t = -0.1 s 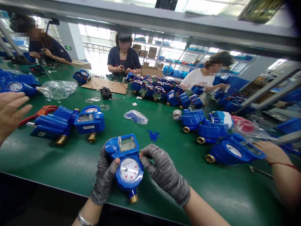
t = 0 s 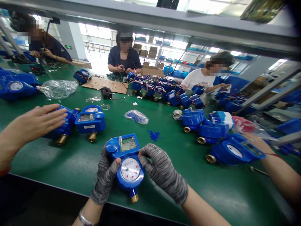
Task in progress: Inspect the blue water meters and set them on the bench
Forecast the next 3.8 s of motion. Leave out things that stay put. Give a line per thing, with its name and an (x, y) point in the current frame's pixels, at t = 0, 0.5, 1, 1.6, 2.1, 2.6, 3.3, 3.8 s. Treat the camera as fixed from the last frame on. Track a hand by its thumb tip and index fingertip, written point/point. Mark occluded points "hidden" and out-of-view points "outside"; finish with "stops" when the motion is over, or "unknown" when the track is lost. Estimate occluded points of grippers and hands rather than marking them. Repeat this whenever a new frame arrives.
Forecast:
blue water meter: (127, 162) (127, 161) (126, 162) (126, 160) (121, 154) (121, 150) (127, 160) (130, 160)
left hand: (119, 156)/(112, 142) (118, 156)/(111, 142) (118, 157)/(111, 145) (111, 156)/(107, 145) (111, 156)/(109, 145) (112, 155)/(109, 144) (123, 156)/(113, 141) (129, 160)/(114, 141)
right hand: (141, 156)/(140, 156) (139, 165)/(139, 160) (156, 146)/(151, 146) (163, 137)/(162, 139) (117, 162)/(118, 167) (116, 162)/(116, 161) (141, 155)/(137, 151) (162, 137)/(160, 136)

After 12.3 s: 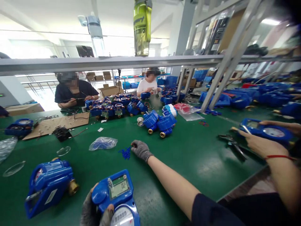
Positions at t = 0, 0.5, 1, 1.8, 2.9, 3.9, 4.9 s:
blue water meter: (143, 187) (115, 206) (115, 211) (114, 213) (118, 212) (107, 206) (109, 206)
right hand: (133, 147)/(132, 144) (132, 149)/(130, 149) (138, 149)/(138, 149) (129, 203)/(127, 204) (133, 149)/(131, 149) (105, 225)/outside (133, 152)/(130, 149)

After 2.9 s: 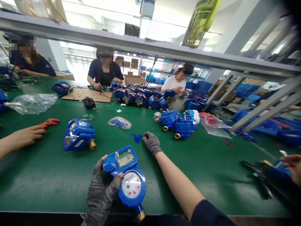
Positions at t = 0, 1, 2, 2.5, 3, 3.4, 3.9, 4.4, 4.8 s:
blue water meter: (127, 176) (122, 167) (123, 167) (122, 164) (121, 164) (122, 163) (121, 164) (121, 163) (113, 158)
left hand: (119, 171)/(106, 158) (115, 166)/(108, 156) (118, 157)/(112, 144) (120, 178)/(113, 157) (119, 182)/(113, 163) (119, 181)/(114, 165) (119, 180)/(113, 166) (119, 183)/(112, 165) (102, 158)/(98, 151)
right hand: (145, 137)/(144, 136) (119, 178)/(118, 181) (147, 138)/(144, 135) (143, 134)/(142, 134) (144, 141)/(144, 141) (142, 159)/(141, 162) (143, 165)/(139, 159) (137, 157)/(135, 152) (145, 146)/(144, 142)

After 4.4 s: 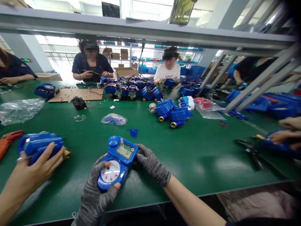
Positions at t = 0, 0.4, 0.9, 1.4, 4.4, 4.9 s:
blue water meter: (117, 163) (108, 159) (110, 165) (110, 164) hidden hidden
blue water meter: (180, 116) (180, 116) (180, 116) (180, 116) (185, 126) (134, 160)
left hand: (116, 182)/(107, 166) (96, 161)/(92, 153) (97, 151)/(99, 144) (97, 151)/(100, 143) unknown
right hand: (132, 153)/(131, 148) (142, 140)/(140, 136) (140, 129)/(139, 130) (134, 159)/(132, 160) (196, 123)/(194, 122) (151, 172)/(148, 150)

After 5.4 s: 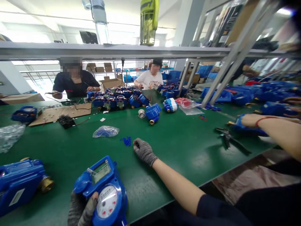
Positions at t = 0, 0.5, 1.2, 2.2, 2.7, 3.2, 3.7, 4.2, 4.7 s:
blue water meter: (122, 177) (107, 187) (109, 188) (111, 187) (112, 186) (110, 188) (99, 184) (97, 187) (97, 186)
right hand: (135, 147)/(133, 145) (131, 143)/(131, 143) (125, 172)/(123, 173) (123, 176)/(123, 174) (131, 137)/(131, 137) (129, 153)/(128, 155) (102, 199)/(98, 194) (101, 207)/(97, 206) (100, 201)/(99, 203)

